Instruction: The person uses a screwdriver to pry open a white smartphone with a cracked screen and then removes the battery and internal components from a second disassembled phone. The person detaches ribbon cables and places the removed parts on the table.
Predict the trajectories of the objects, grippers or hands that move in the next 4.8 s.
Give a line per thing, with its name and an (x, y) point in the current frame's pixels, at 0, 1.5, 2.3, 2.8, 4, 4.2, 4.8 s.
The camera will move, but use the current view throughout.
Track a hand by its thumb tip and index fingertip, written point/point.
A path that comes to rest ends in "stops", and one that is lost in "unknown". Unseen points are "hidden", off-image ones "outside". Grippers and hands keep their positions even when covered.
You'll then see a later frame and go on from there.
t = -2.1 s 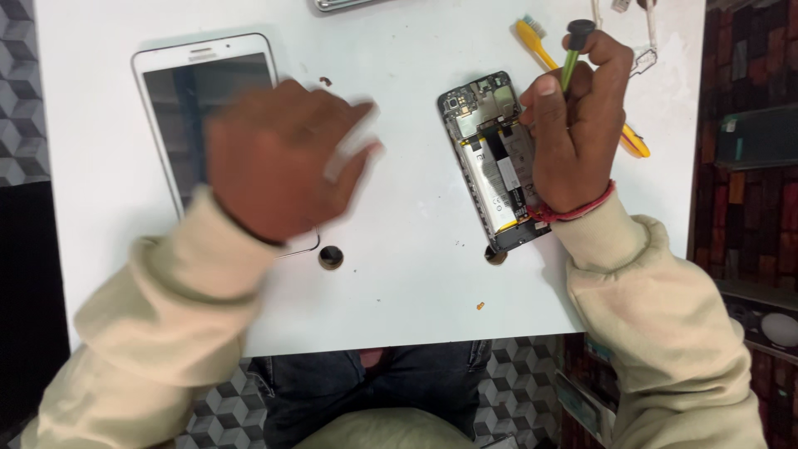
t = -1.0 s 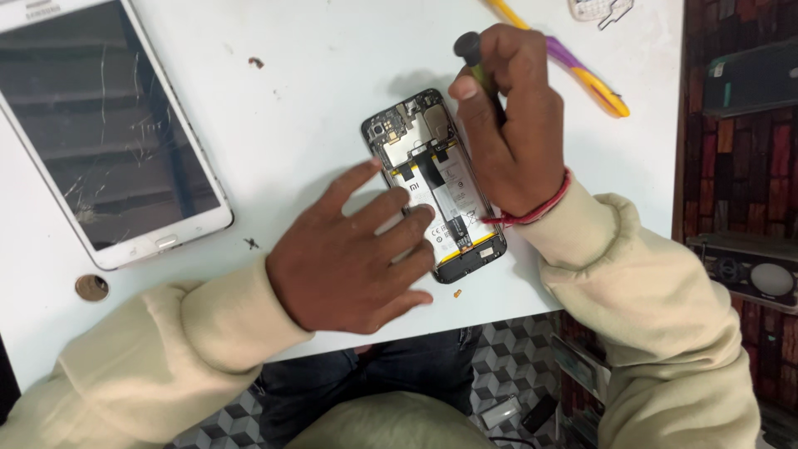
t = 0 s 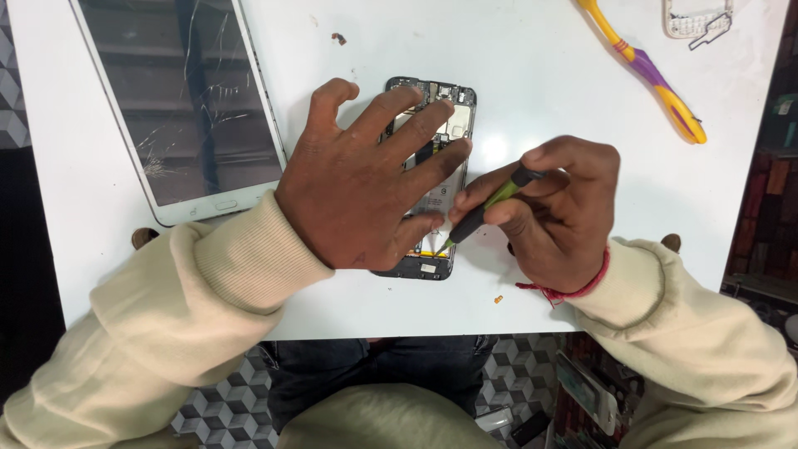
green and black screwdriver: (491, 202) (478, 128) (478, 128) (478, 128) (542, 106) (539, 110) (521, 177)
small black speaker module: (415, 267) (399, 297) (567, 83) (530, 144) stops
left hand: (439, 225)/(456, 148) (419, 198)/(413, 190) (404, 178)/(429, 155) (391, 126)/(400, 70) (431, 192)/(427, 142) (431, 195)/(427, 140) (435, 198)/(425, 139)
right hand: (501, 214)/(533, 164) (431, 293)/(449, 271) (556, 108)/(549, 103) (483, 162)/(473, 129) (532, 111)/(598, 75) (535, 114)/(597, 83) (503, 181)/(562, 207)

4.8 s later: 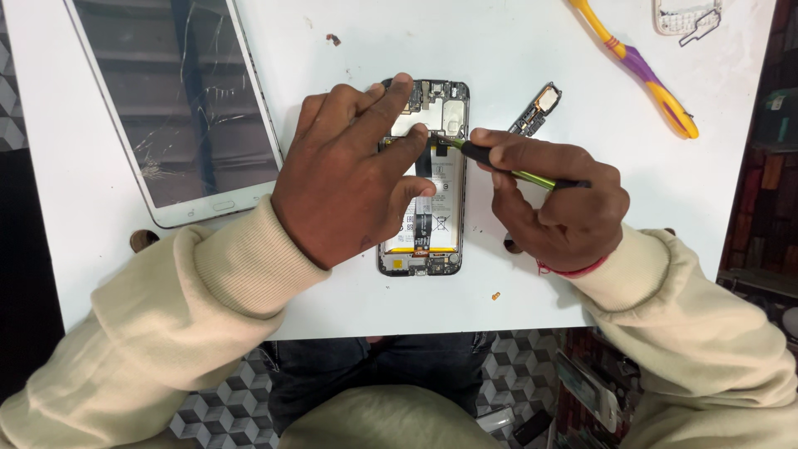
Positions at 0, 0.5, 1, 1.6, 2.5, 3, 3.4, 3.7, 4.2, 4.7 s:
green and black screwdriver: (511, 170) (537, 116) (547, 104) (542, 98) (557, 87) (558, 117) (555, 102) (556, 110) (655, 70) (584, 38)
opened phone chassis: (423, 178) (423, 178) (423, 178) (423, 178) (423, 178) (423, 178) (433, 184) (437, 191) (445, 185) (445, 185)
white phone battery with yellow edges: (424, 200) (424, 200) (424, 200) (424, 200) (424, 200) (424, 200) (431, 207) (436, 217) (387, 154) (437, 106)
phone motherboard with metal shields: (426, 112) (426, 112) (426, 112) (426, 112) (426, 112) (426, 112) (443, 121) (448, 128) (455, 123) (458, 122)
left hand: (428, 194)/(417, 135) (427, 196)/(417, 149) (427, 189)/(437, 150) (425, 186)/(440, 133) (454, 207)/(437, 124) (461, 212)/(445, 108) (460, 257)/(466, 116) (456, 269)/(437, 153) (366, 150)/(333, 116) (407, 147)/(384, 55)
right hand: (494, 174)/(553, 199) (543, 116)/(605, 85) (551, 102)/(605, 81) (544, 93)/(604, 56) (573, 87)/(632, 12) (548, 114)/(614, 78) (548, 98)/(601, 54) (561, 100)/(602, 22) (640, 62)/(710, 32) (548, 82)/(588, 27)

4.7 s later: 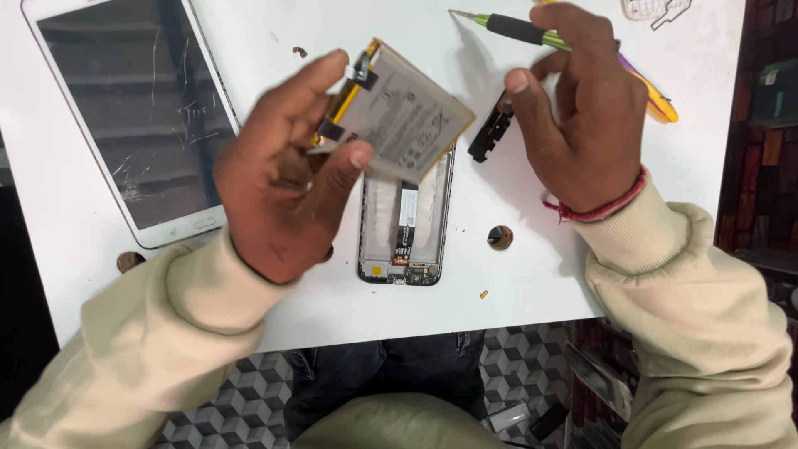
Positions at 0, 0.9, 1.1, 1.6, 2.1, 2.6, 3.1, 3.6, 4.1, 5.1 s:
green and black screwdriver: (536, 35) (539, 24) (539, 22) (516, 9) (583, 25) (532, 87) (524, 89) (524, 81) (558, 70) (526, 121)
opened phone chassis: (405, 187) (410, 188) (409, 219) (405, 227) (402, 237) (402, 237) (402, 237) (407, 240) stops
white phone battery with yellow edges: (394, 112) (538, 44) (497, 52) (453, 83) stops
phone motherboard with metal shields: (416, 127) (422, 125) (417, 156) (417, 164) (413, 174) (413, 174) (413, 174) (425, 177) (423, 167) (411, 167)
left hand: (367, 155)/(335, 67) (428, 215)/(417, 105) (419, 207)/(415, 123) (359, 210)/(402, 137) (358, 198)/(400, 134) (374, 206)/(412, 160) (372, 205)/(413, 158) (380, 206)/(422, 150) (390, 166)/(406, 132) (392, 170)/(398, 133)
right hand: (507, 81)/(540, 24) (584, 27)/(573, 50) (544, 51)/(533, 53) (555, 46)/(551, 31) (620, 27)/(611, 12) (605, 58)/(576, 51) (591, 64)/(567, 46) (593, 26)/(555, 28) (639, 30)/(596, 22) (581, 103)/(601, 71)

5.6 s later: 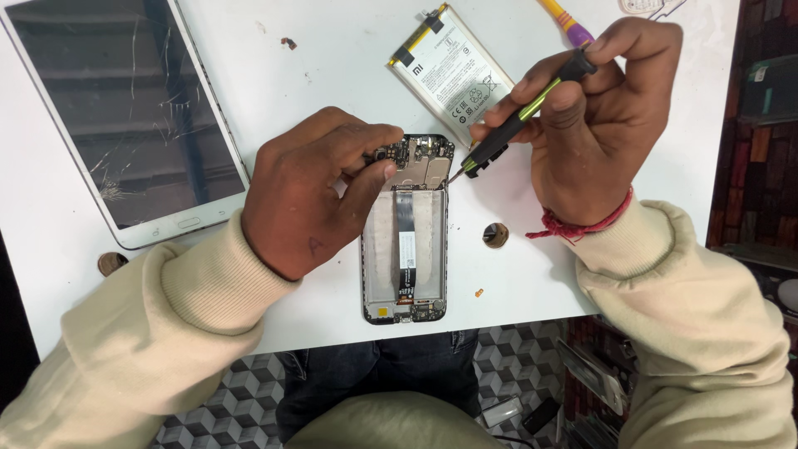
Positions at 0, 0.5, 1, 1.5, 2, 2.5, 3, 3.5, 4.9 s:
green and black screwdriver: (521, 118) (564, 111) hidden hidden hidden (500, 146) (503, 193) (499, 142) (500, 131)
opened phone chassis: (407, 229) (407, 229) (407, 229) (407, 229) (407, 229) (407, 229) (401, 240) (391, 210) (386, 204)
phone motherboard with metal shields: (413, 162) (412, 162) (410, 168) (411, 169) (396, 147) (360, 82) stops
left hand: (393, 165)/(397, 126) (391, 166)/(394, 129) (383, 167)/(391, 134) (389, 172)/(398, 138) (372, 146)/(373, 116) (369, 149)/(360, 94) (402, 311)/(436, 237) (395, 257)/(418, 192) (415, 231)/(414, 166)
right hand: (568, 91)/(591, 69) (582, 83)/(605, 64) (437, 206)/(448, 186) (452, 197)/(449, 179) (446, 204)/(448, 183) (502, 148)/(483, 122) (526, 198)/(566, 165) (475, 169)/(554, 95) (477, 160)/(555, 91)

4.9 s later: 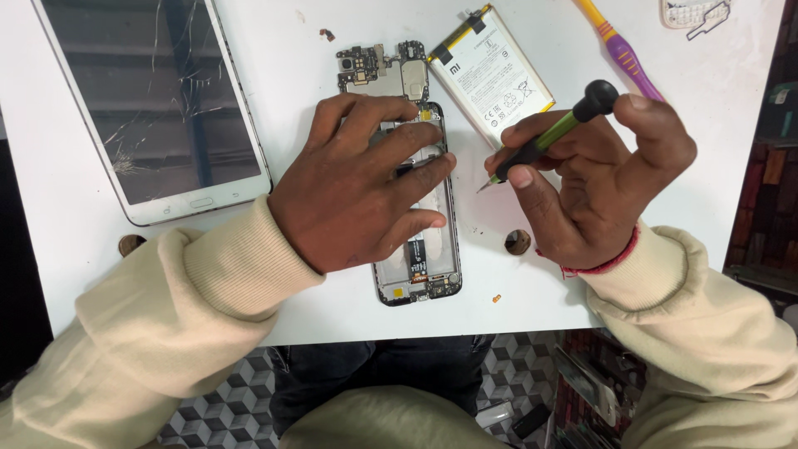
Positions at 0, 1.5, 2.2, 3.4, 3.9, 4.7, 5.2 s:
green and black screwdriver: (544, 141) (510, 150) (519, 128) (617, 85) (628, 85) (616, 81) (627, 77)
opened phone chassis: (408, 203) (417, 219) stops
left hand: (438, 233)/(443, 168) (427, 228)/(445, 169) (431, 249)/(464, 171) (404, 155)/(425, 150) (320, 73)/(311, 64) (264, 19)/outside (254, 26)/(216, 10)
right hand: (511, 168)/(613, 107) (486, 182)/(560, 96) (497, 153)/(586, 69) (586, 103)/(738, 62) (613, 78)/(641, 53) (606, 71)/(607, 57) (623, 65)/(619, 47)

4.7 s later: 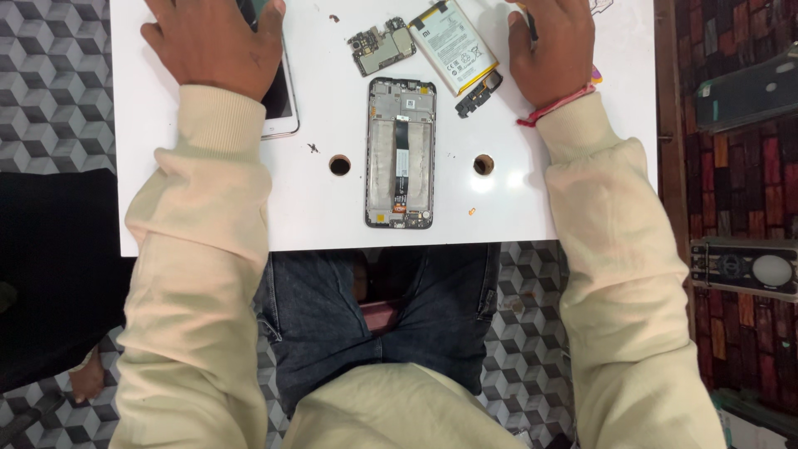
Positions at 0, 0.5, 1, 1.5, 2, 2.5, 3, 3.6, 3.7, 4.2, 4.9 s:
green and black screwdriver: (530, 25) (536, 19) (538, 23) (537, 25) (528, 29) (510, 34) (512, 37) (509, 38) (508, 38) (505, 38) (508, 31)
opened phone chassis: (400, 153) (400, 153) (400, 153) (400, 153) (400, 153) (392, 155) (391, 152) (391, 152) (391, 152) (386, 129) (372, 100)
left hand: (278, 7)/outside (271, 9)/outside outside/(266, 9) (300, 5)/(301, 9) (327, 35)/(315, 18) (366, 120)/(417, 79) (365, 99)/(404, 52) (352, 76)/(382, 37) (351, 72)/(382, 29) (350, 42)/(369, 9) (327, 18)/(331, 6)
right hand: (523, 21)/(518, 6) (533, 14)/outside (549, 4)/outside (557, 5)/(565, 6) (536, 11)/outside (516, 19)/(515, 1) (515, 16)/(513, 6) (518, 14)/outside (517, 16)/outside (512, 22)/(509, 6) (498, 37)/(494, 22)

